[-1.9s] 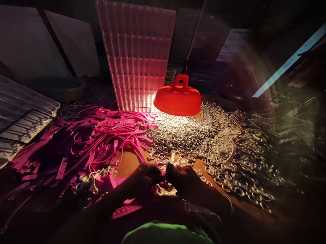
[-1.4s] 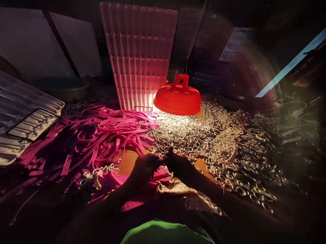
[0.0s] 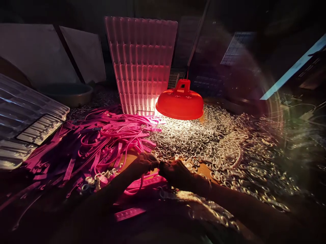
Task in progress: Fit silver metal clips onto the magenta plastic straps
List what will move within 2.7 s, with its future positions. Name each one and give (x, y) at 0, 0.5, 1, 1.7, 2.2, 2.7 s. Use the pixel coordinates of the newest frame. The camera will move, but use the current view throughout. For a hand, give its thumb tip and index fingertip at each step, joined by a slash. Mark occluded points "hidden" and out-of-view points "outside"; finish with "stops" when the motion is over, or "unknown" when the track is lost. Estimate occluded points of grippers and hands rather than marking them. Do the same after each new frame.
magenta plastic strap: (142, 182) (147, 172) (146, 175) hidden hidden hidden
magenta plastic strap: hidden hidden hidden (146, 138) (149, 171) (144, 173)
silver metal clip: (160, 165) (156, 153) (157, 155) hidden hidden hidden
left hand: (162, 164)/(157, 166) (156, 153)/(152, 155) (156, 156)/(152, 157) (150, 128)/(148, 129) (153, 149)/(147, 155) (153, 153)/(148, 157)
right hand: (162, 170)/(161, 169) (157, 153)/(157, 154) (164, 158)/(162, 159) (156, 154)/(157, 155) unknown

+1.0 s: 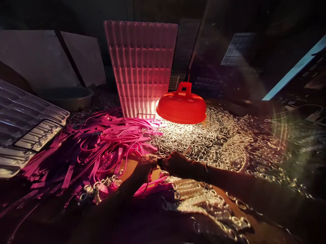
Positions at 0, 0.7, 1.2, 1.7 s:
magenta plastic strap: hidden (147, 145) (150, 179) (145, 182)
left hand: (157, 163)/(153, 164) (150, 134)/(148, 135) (154, 156)/(148, 162) (154, 159)/(149, 164)
right hand: (165, 165)/(164, 166) (157, 161)/(158, 162) unknown

